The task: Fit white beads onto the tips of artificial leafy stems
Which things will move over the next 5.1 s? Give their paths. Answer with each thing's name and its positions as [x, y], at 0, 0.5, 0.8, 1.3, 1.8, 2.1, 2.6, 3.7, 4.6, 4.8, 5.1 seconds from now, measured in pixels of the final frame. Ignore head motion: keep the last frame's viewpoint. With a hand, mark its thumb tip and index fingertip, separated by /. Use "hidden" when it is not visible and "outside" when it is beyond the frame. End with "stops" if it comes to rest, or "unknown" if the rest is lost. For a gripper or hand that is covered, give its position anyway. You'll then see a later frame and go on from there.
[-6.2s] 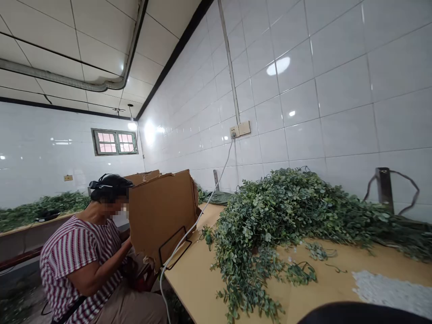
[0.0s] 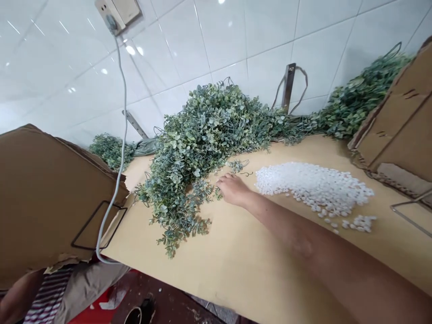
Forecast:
green leafy sprig: [219, 192] [274, 211] [335, 285] [371, 315] [399, 295] [370, 210] [335, 186] [321, 208] [328, 178] [316, 173] [302, 180]
pile of white beads: [314, 187] [314, 187] [314, 187] [314, 187] [314, 187] [306, 185] [297, 188] [305, 231] [300, 229] stops
right hand: [222, 191]/[218, 190] [271, 205]/[265, 202] [322, 266]/[316, 267] [384, 299]/[335, 277] [417, 274]/[381, 277] [362, 191]/[353, 198] [326, 167]/[319, 173] [319, 188]/[306, 194] [331, 158]/[320, 165] [310, 158]/[307, 163] [297, 168]/[291, 176]

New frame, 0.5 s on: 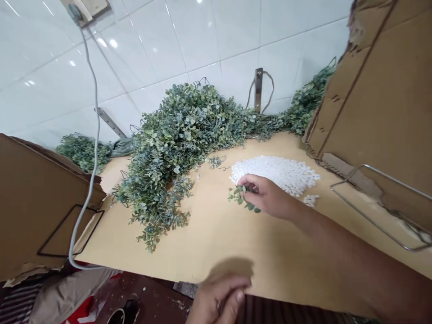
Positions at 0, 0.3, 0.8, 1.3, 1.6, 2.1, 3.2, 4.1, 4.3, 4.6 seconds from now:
green leafy sprig: [243, 198] [282, 248] [303, 264] [324, 247] [314, 189] [294, 174] [280, 192] [289, 167] [281, 164] [270, 171]
pile of white beads: [277, 176] [277, 176] [277, 176] [277, 176] [272, 175] [266, 178] [270, 213] stops
right hand: [239, 192]/[236, 191] [273, 234]/[271, 238] [307, 249]/[286, 244] [331, 229]/[317, 239] [307, 175]/[304, 182] [286, 158]/[283, 164] [277, 175]/[270, 182] [289, 151]/[284, 157] [276, 151]/[275, 156] [265, 161]/[262, 168]

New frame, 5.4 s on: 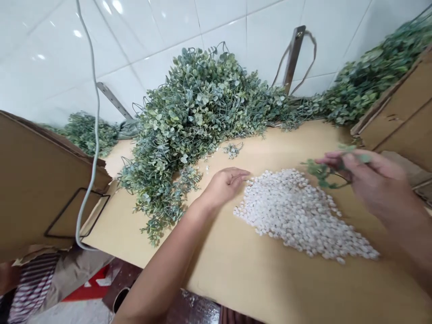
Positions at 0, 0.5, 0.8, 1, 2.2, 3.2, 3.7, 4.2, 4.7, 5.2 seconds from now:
green leafy sprig: [331, 171] [340, 198] [377, 199] [412, 250] outside outside outside outside outside outside
white bead: hidden hidden hidden [246, 178] outside outside outside outside outside outside
left hand: [245, 177]/[251, 175] [249, 183]/[253, 181] [244, 175]/[250, 176] [248, 181]/[249, 180] outside outside outside outside outside outside
right hand: [343, 157]/[326, 158] [355, 182]/[355, 187] [404, 183]/[390, 190] outside/[392, 218] outside outside outside outside outside outside

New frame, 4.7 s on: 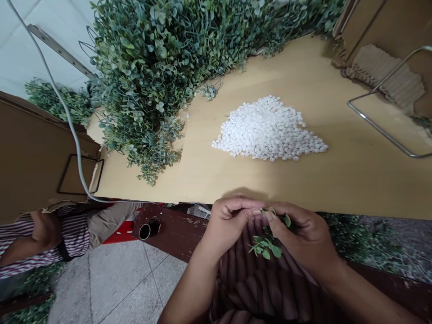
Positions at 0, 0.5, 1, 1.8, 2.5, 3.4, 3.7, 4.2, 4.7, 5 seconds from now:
green leafy sprig: [268, 238] [265, 236] [272, 221] [273, 215] [288, 201] [275, 189] [274, 188] [267, 184] [269, 188] [270, 191]
white bead: [261, 211] [268, 200] [274, 191] [267, 192] [287, 182] [272, 171] [271, 171] [265, 166] [269, 167] [270, 170]
white bead: hidden hidden hidden hidden hidden [235, 155] [237, 155] [242, 160] [251, 167] [251, 172]
left hand: [264, 208]/[267, 207] [267, 208]/[267, 205] [251, 221]/[253, 219] [266, 200]/[254, 195] [239, 164]/[244, 164] [235, 155]/[237, 151] [234, 155]/[239, 153] [243, 152]/[238, 157] [260, 170]/[256, 162] [262, 174]/[252, 169]
right hand: [265, 214]/[258, 221] [262, 209]/[261, 221] [268, 205]/[270, 203] [267, 205]/[256, 206] [275, 186]/[276, 202] [260, 176]/[264, 192] [261, 176]/[263, 190] [256, 170]/[254, 181] [257, 171]/[255, 184] [257, 176]/[259, 189]

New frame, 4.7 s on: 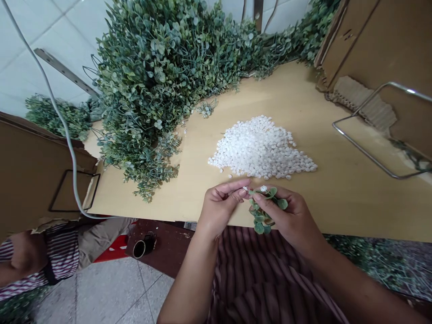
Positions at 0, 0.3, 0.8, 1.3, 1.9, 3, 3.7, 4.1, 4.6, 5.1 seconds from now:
green leafy sprig: [264, 210] [265, 213] [264, 214] [263, 215] [263, 216] [262, 215] [263, 207] [246, 237] [257, 227] [253, 222]
white bead: [263, 189] [264, 192] [263, 193] [261, 193] [261, 194] [259, 193] [264, 189] [223, 256] hidden hidden
white bead: [246, 189] [246, 194] [243, 194] [244, 193] [246, 196] [249, 196] [255, 187] [224, 246] [237, 234] [232, 231]
left hand: [255, 193]/[250, 183] [256, 198]/[247, 190] [253, 198]/[248, 190] [252, 198]/[245, 189] [254, 199]/[250, 192] [255, 198]/[254, 192] [260, 201]/[255, 195] [259, 200]/[250, 196] [258, 200]/[258, 197] [229, 176]/[234, 174]
right hand: [251, 195]/[250, 204] [252, 199]/[255, 209] [250, 199]/[253, 211] [251, 200]/[252, 213] [252, 200]/[258, 214] [254, 198]/[257, 211] [254, 193]/[260, 205] [316, 263]/[297, 276] [253, 203]/[246, 198] [256, 198]/[253, 207]

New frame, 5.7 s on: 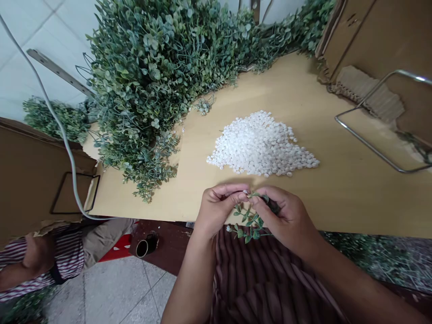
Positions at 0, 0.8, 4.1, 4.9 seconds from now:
green leafy sprig: hidden hidden [238, 158] [270, 185]
left hand: [253, 196]/[247, 187] [255, 197]/[249, 191] [244, 163]/[232, 167] [273, 199]/[252, 198]

